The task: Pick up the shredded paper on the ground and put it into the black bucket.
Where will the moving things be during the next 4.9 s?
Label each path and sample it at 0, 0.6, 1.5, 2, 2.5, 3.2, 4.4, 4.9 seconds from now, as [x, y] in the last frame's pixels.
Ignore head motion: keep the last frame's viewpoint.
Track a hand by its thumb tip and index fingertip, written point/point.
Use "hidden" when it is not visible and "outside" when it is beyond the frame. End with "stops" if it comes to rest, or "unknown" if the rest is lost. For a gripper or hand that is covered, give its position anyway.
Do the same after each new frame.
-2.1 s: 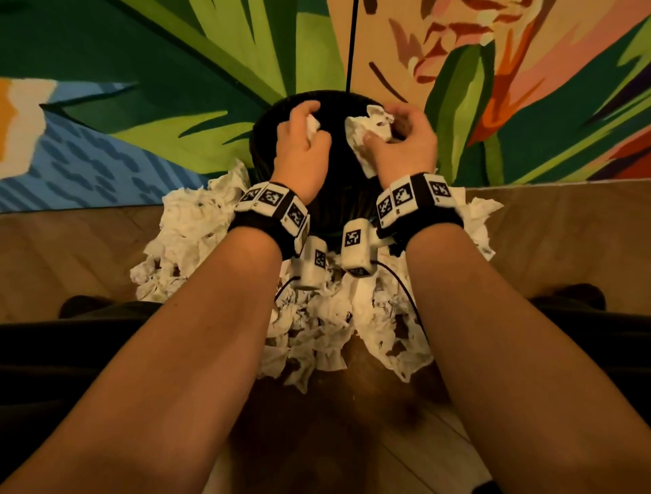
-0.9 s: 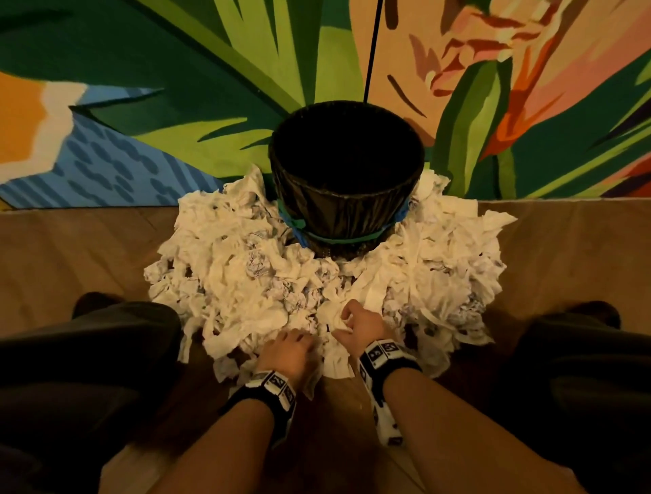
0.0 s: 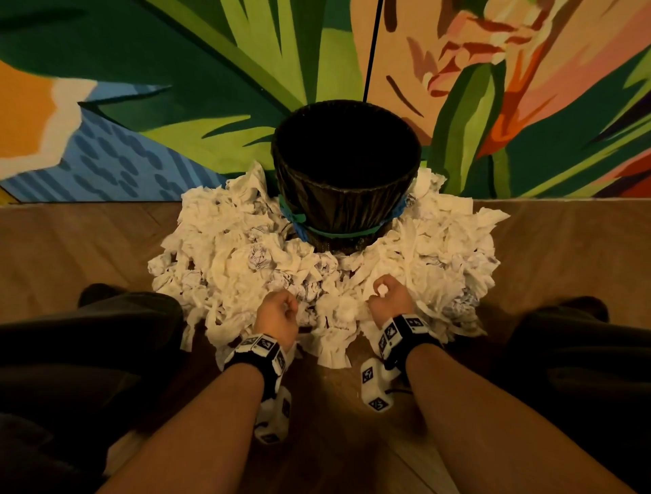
white shredded paper wad: [290, 305] [286, 344] [264, 214] hidden hidden hidden hidden hidden
white shredded paper wad: [382, 290] [349, 337] [436, 223] [369, 132] [334, 179] stops
white shredded paper wad: hidden hidden hidden hidden hidden hidden [299, 344] [273, 299]
white shredded paper wad: hidden hidden hidden hidden hidden [332, 343] [360, 338] [378, 301]
left hand: [286, 313]/[296, 311] [294, 352]/[294, 337] [264, 197]/[275, 226] [341, 154]/[334, 109] [256, 216]/[263, 237] [263, 352]/[262, 353] [294, 342]/[296, 339] [281, 305]/[266, 287]
right hand: [376, 299]/[372, 290] [352, 344]/[343, 331] [421, 197]/[414, 233] [379, 145]/[394, 102] [429, 237]/[418, 247] [344, 351]/[340, 344] [356, 309]/[362, 333] [369, 296]/[365, 295]

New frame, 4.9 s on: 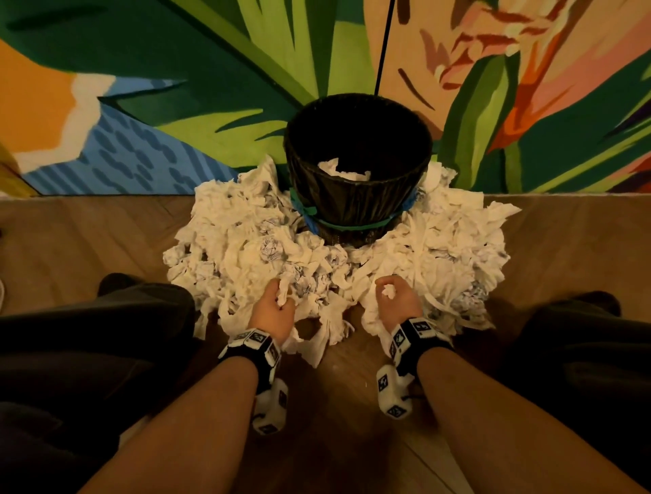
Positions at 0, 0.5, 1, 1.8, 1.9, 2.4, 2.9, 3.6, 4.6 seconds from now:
white shredded paper wad: [284, 289] [282, 178] [345, 126] hidden hidden hidden hidden hidden hidden
white shredded paper wad: [388, 292] [441, 175] [378, 122] hidden hidden hidden hidden hidden hidden
white shredded paper wad: hidden hidden hidden [330, 316] [330, 316] [328, 304] [290, 324] [295, 316] [287, 281]
crumpled white paper ball: hidden hidden hidden hidden hidden [338, 327] [335, 334] hidden [376, 279]
left hand: [292, 295]/[277, 278] [274, 164]/[282, 172] [342, 133]/[340, 100] [323, 346]/[328, 336] [320, 354]/[326, 341] [316, 310]/[323, 308] [289, 311]/[290, 320] [299, 317]/[300, 303] [290, 282]/[300, 277]
right hand: [379, 288]/[375, 286] [431, 171]/[422, 190] [393, 128]/[388, 95] [354, 301]/[344, 295] [341, 313]/[334, 292] [348, 290]/[344, 293] [336, 349]/[328, 329] [357, 337]/[338, 313] [364, 279]/[358, 279]

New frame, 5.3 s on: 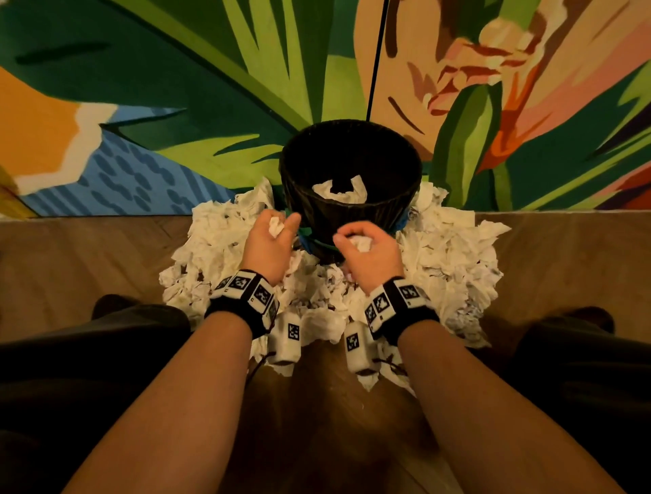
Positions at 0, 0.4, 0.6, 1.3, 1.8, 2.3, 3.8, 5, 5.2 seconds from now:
white shredded paper wad: [277, 226] [318, 159] [344, 164] hidden hidden hidden hidden hidden hidden
crumpled white paper ball: [360, 243] [382, 181] [398, 165] hidden hidden hidden hidden hidden hidden
white shredded paper wad: hidden [321, 323] [321, 323] [321, 323] [327, 320] [313, 305] [358, 361] [343, 153] hidden
white shredded paper wad: hidden hidden hidden hidden hidden [382, 334] [377, 351] [394, 169] [379, 172]
left hand: [294, 210]/[288, 224] [310, 157]/[317, 139] [342, 163]/[343, 141] [283, 264]/[291, 262] [327, 314]/[317, 291] [310, 299]/[307, 296] [367, 372]/[354, 348] [345, 153]/[341, 119] [350, 162]/[341, 126]
right hand: [338, 234]/[339, 236] [388, 175]/[381, 159] [391, 169]/[393, 146] [424, 254]/[417, 243] [374, 344]/[378, 324] [382, 322]/[379, 322] [381, 338]/[383, 347] [394, 174]/[398, 159] [398, 179]/[396, 149]

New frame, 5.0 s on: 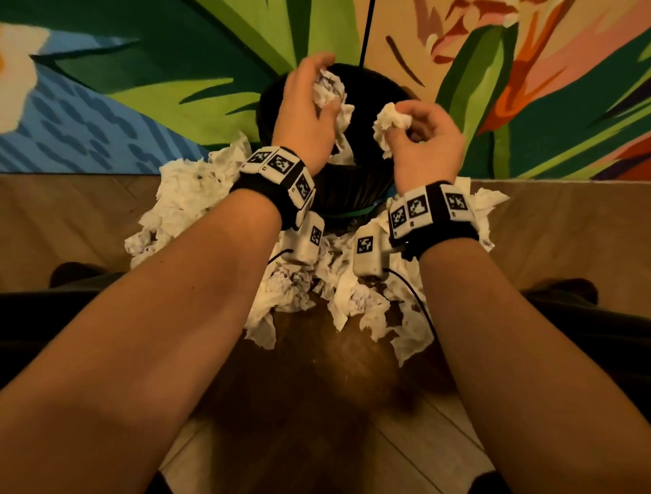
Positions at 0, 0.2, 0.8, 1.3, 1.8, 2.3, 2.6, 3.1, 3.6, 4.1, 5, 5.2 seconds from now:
white shredded paper wad: [390, 126] [372, 129] [340, 153] [340, 153] [340, 153] [340, 153] [340, 153] [340, 153] [340, 153] [340, 153] hidden hidden
white shredded paper strip: hidden hidden hidden hidden [324, 318] [322, 330] [316, 330] [305, 334] [316, 328] [326, 322] [322, 159] [305, 120]
white shredded paper wad: hidden hidden hidden [360, 303] [356, 311] [342, 340] [359, 310] [366, 317] [363, 320] [365, 315] [403, 167] [391, 119]
left hand: [334, 102]/[330, 58] [340, 114]/[330, 67] [270, 227]/[280, 227] [341, 355]/[349, 325] [317, 329]/[320, 323] [310, 338]/[301, 335] [292, 335]/[297, 334] [306, 333]/[309, 327] [320, 340]/[355, 311] [332, 339]/[331, 328] [330, 163]/[333, 141] [320, 113]/[315, 114]
right hand: [390, 130]/[396, 111] [395, 137]/[394, 99] [409, 240]/[407, 230] [354, 323]/[342, 314] [358, 328]/[355, 322] [334, 352]/[339, 339] [354, 321]/[352, 315] [371, 323]/[366, 314] [374, 329]/[367, 315] [367, 302]/[370, 299] [416, 150]/[409, 140] [398, 118]/[403, 95]

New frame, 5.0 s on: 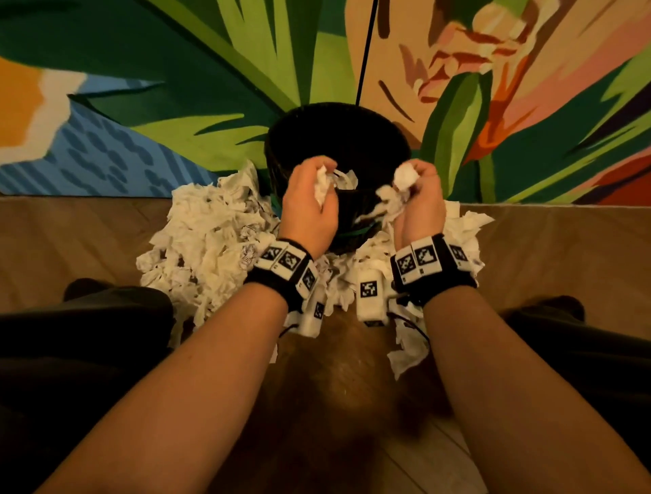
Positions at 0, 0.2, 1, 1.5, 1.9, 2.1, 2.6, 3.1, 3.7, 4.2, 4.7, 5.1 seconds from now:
white shredded paper strip: [323, 184] [309, 151] hidden hidden hidden hidden hidden hidden hidden hidden hidden hidden
white shredded paper wad: [395, 191] [384, 150] [339, 178] [339, 178] [339, 178] [339, 178] [339, 178] [339, 178] [339, 178] [339, 178] [339, 178] hidden
white shredded paper wad: hidden hidden hidden hidden hidden hidden [269, 309] [243, 310] [278, 344] [279, 306] [284, 271] [290, 175]
white shredded paper wad: [409, 356] [409, 356] [409, 356] [410, 343] [336, 365] [334, 346] [352, 349] [350, 348] [357, 332] [353, 306] [352, 267] [347, 178]
left hand: [330, 188]/[333, 169] [322, 145]/[317, 146] [264, 205]/[271, 185] [300, 336]/[304, 318] [295, 360]/[301, 345] [280, 323]/[279, 310] [274, 299]/[273, 315] [253, 303]/[249, 300] [281, 347]/[284, 341] [290, 312]/[293, 312] [272, 255]/[279, 252] [271, 142]/[286, 158]
right hand: [405, 177]/[398, 168] [388, 150]/[392, 132] [417, 209]/[421, 194] [400, 378]/[395, 364] [339, 364]/[328, 362] [322, 333]/[318, 332] [373, 301]/[360, 302] [340, 362]/[343, 336] [340, 331]/[347, 330] [340, 286]/[339, 293] [359, 252]/[343, 272] [356, 168]/[341, 165]

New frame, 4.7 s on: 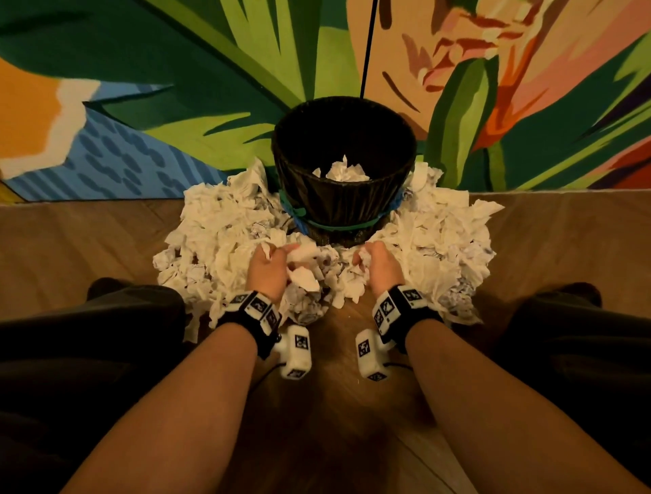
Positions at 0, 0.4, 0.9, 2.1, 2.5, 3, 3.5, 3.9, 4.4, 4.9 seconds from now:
white shredded paper wad: [295, 265] [297, 169] [335, 153] hidden hidden hidden hidden hidden hidden hidden
white shredded paper wad: [361, 259] [353, 170] [360, 171] hidden hidden hidden hidden hidden hidden hidden
white shredded paper wad: hidden hidden hidden [317, 280] [292, 276] [281, 292] [277, 249] [257, 249] [302, 228] [307, 173]
white shredded paper wad: hidden hidden hidden [331, 290] [362, 293] [357, 303] [369, 323] [381, 323] [356, 233] [359, 151]
left hand: [283, 249]/[289, 246] [278, 138]/[293, 153] [311, 159]/[328, 130] [317, 280]/[317, 275] [295, 275]/[291, 278] [270, 298]/[290, 286] [279, 268]/[283, 249] [259, 244]/[246, 243] [283, 222]/[296, 218] [280, 143]/[287, 162]
right hand: [367, 243]/[352, 264] [361, 159]/[346, 157] [382, 156]/[380, 122] [331, 294]/[326, 286] [363, 288]/[359, 285] [352, 305]/[348, 296] [365, 334]/[367, 312] [382, 334]/[386, 316] [333, 225]/[340, 239] [364, 149]/[358, 137]

